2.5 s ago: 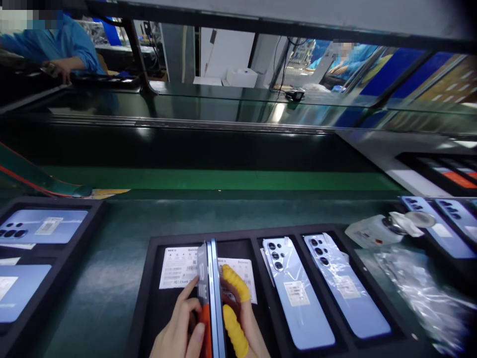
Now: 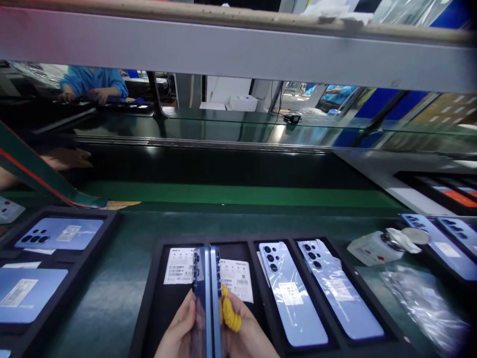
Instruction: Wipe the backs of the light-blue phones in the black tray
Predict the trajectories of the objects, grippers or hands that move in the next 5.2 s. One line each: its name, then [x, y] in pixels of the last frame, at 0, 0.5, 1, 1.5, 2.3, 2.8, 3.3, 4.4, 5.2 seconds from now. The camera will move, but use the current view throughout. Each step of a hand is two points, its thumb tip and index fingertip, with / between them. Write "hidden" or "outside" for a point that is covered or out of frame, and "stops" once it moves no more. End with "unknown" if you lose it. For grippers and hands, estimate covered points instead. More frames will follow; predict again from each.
light-blue phone: [201, 301] [198, 307] [201, 310] [174, 299] [186, 273] [106, 264] stops
light-blue phone: [216, 301] [219, 303] [221, 310] [243, 282] [157, 262] stops
light-blue phone: [291, 292] [291, 292] [291, 292] [291, 292] [291, 292] [291, 292] [291, 292] [222, 291] [236, 297]
light-blue phone: [340, 287] [340, 287] [340, 287] [340, 287] [340, 287] [340, 287] [340, 287] [340, 287] [250, 297]
black phone tray: [257, 301] [257, 301] [257, 301] [257, 301] [257, 301] [254, 301] [179, 295] stops
left hand: [196, 302]/[200, 284] [196, 296]/[209, 288] [197, 299]/[205, 287] [176, 312]/[173, 305] [179, 264]/[171, 241] unknown
right hand: [217, 302]/[205, 289] [223, 291]/[208, 297] [222, 295]/[206, 296] [249, 294]/[245, 274] [258, 268]/[270, 253] [341, 282]/[354, 286] [260, 314]/[259, 300] [289, 301]/[290, 273] [255, 303]/[248, 275]

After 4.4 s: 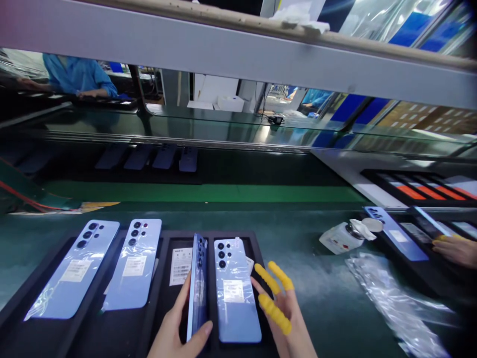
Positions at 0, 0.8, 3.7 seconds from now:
light-blue phone: [198, 288] [210, 294] [209, 303]
light-blue phone: [236, 289] [221, 293] hidden
left hand: [202, 313]/[189, 274] outside/[208, 282] [210, 308]/[211, 307]
right hand: [263, 293]/[266, 266] [230, 297]/[226, 271] unknown

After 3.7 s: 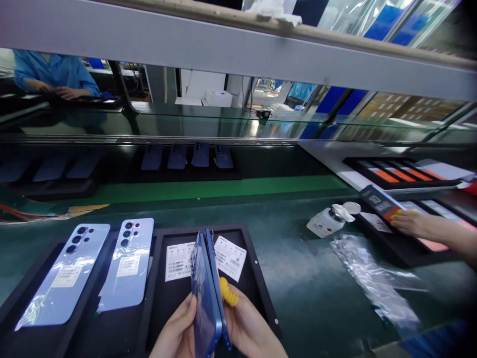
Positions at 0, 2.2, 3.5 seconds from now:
light-blue phone: [204, 295] [233, 266] [233, 266]
left hand: [204, 299]/[206, 299] outside/[109, 324] [173, 312]/[191, 300]

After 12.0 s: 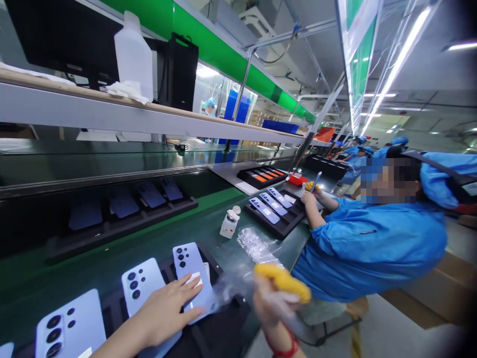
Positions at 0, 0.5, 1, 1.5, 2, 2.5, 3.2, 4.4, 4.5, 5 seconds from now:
clear plastic film: [235, 278] [263, 256] [259, 255] hidden hidden hidden hidden hidden hidden hidden
small white wipe: hidden hidden hidden [233, 217] [231, 225] outside outside outside outside outside
left hand: [197, 309]/[204, 285] [203, 312]/[211, 283] [194, 338]/[207, 298] outside/[4, 313] outside outside outside outside outside outside

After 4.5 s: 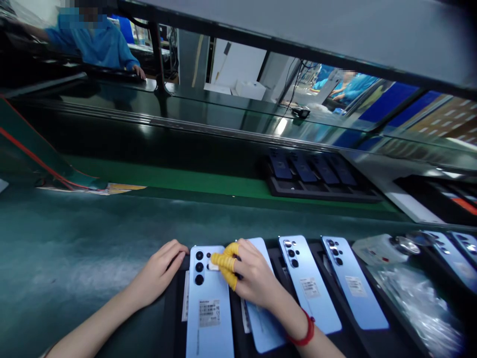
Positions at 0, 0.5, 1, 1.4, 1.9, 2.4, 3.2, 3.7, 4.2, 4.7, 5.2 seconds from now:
small white wipe: [213, 266] [209, 254] [198, 274] [196, 271] [198, 263] [203, 242] [200, 265] [214, 272] [217, 276] [207, 278] [220, 272]
right hand: [221, 265]/[213, 269] [223, 256]/[214, 256] [212, 271]/[201, 272] [213, 266]/[207, 272] [212, 261]/[209, 265] [218, 245]/[212, 249] [218, 253]/[207, 264] [215, 272]/[215, 274] [218, 275]/[216, 277] [216, 277]/[216, 282] [233, 270]/[221, 272]

